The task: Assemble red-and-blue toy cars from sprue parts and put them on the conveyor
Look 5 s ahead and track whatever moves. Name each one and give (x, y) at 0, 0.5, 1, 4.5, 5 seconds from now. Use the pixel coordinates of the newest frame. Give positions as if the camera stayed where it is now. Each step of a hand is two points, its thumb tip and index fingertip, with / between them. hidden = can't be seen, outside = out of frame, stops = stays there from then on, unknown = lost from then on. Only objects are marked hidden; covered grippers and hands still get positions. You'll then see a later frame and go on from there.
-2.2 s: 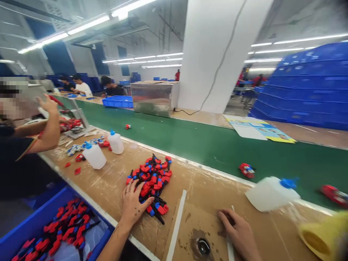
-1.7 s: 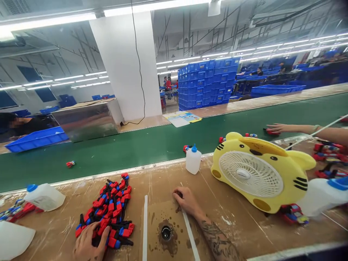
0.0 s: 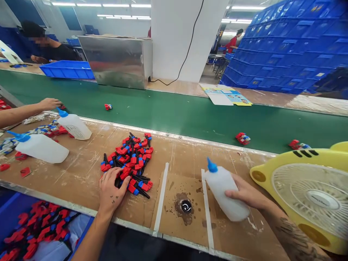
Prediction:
white squeeze bottle with blue nozzle: (226, 192) (232, 204) (239, 219) (234, 150) (234, 150)
red toy car body: (108, 107) (108, 107) (108, 107) (108, 107) (136, 110)
left hand: (128, 175)/(124, 170) (128, 175)/(124, 170) (128, 175)/(124, 170) (168, 182)/(168, 178) unknown

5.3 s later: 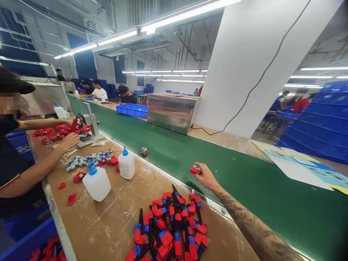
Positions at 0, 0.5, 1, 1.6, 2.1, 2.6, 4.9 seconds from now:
red toy car body: (196, 170) outside outside outside outside outside (276, 215)
red toy car body: (144, 152) (144, 152) (144, 152) (144, 152) (144, 152) (144, 152) (197, 188)
red-and-blue toy part with black rod: hidden outside outside outside outside outside (270, 208)
right hand: (195, 174)/(193, 165) outside outside outside unknown

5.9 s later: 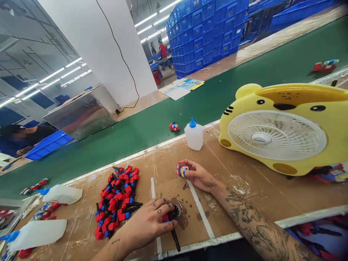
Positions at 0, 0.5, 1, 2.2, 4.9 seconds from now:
red toy car body: (183, 170) (180, 173) (177, 172) (163, 135) hidden
red-and-blue toy part with black rod: (170, 220) (164, 182) (169, 171) (164, 133) hidden
left hand: (169, 222)/(180, 222) (164, 188)/(162, 174) (171, 175)/(169, 167) (164, 137)/(159, 131) unknown
right hand: (186, 173)/(182, 164) (183, 178)/(178, 166) (175, 182)/(175, 167) (174, 172)/(177, 174) unknown

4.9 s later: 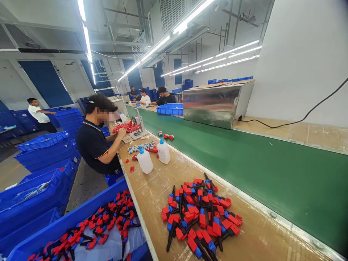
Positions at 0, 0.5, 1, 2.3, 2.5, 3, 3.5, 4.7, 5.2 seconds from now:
red toy car body: (171, 137) (171, 137) (171, 137) (171, 137) (171, 137) (171, 137) (171, 137) (171, 137) (198, 150)

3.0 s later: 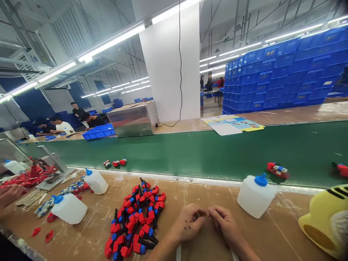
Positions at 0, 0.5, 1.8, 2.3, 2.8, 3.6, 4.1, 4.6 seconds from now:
red toy car body: (123, 162) (123, 162) (123, 162) (132, 164) (149, 173) (241, 251) (246, 246) (228, 250)
red-and-blue toy part with black rod: hidden hidden hidden hidden hidden outside outside (201, 234)
left hand: (202, 220)/(206, 220) (168, 201)/(165, 198) (193, 216)/(194, 212) unknown
right hand: (209, 207)/(209, 220) (209, 207)/(211, 219) (176, 186)/(183, 195) (134, 165)/(135, 161) (152, 177)/(149, 166) (252, 251)/(240, 231) outside/(250, 234) outside/(235, 246)

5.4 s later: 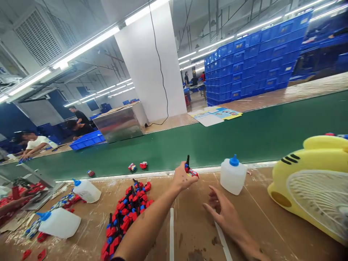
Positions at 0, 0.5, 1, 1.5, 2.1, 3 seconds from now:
red toy car body: (192, 174) (187, 165) (201, 159) stops
red toy car body: (144, 165) (144, 165) (144, 165) (149, 165) (205, 208) (229, 209)
red-and-blue toy part with black rod: (187, 167) (188, 157) (199, 155) stops
red-and-blue toy part with black rod: hidden hidden (148, 186) (158, 214) (168, 222) outside
left hand: (197, 178)/(190, 166) (188, 163)/(184, 158) (147, 187)/(150, 183) (154, 221)/(155, 213) (168, 232)/(173, 219) outside

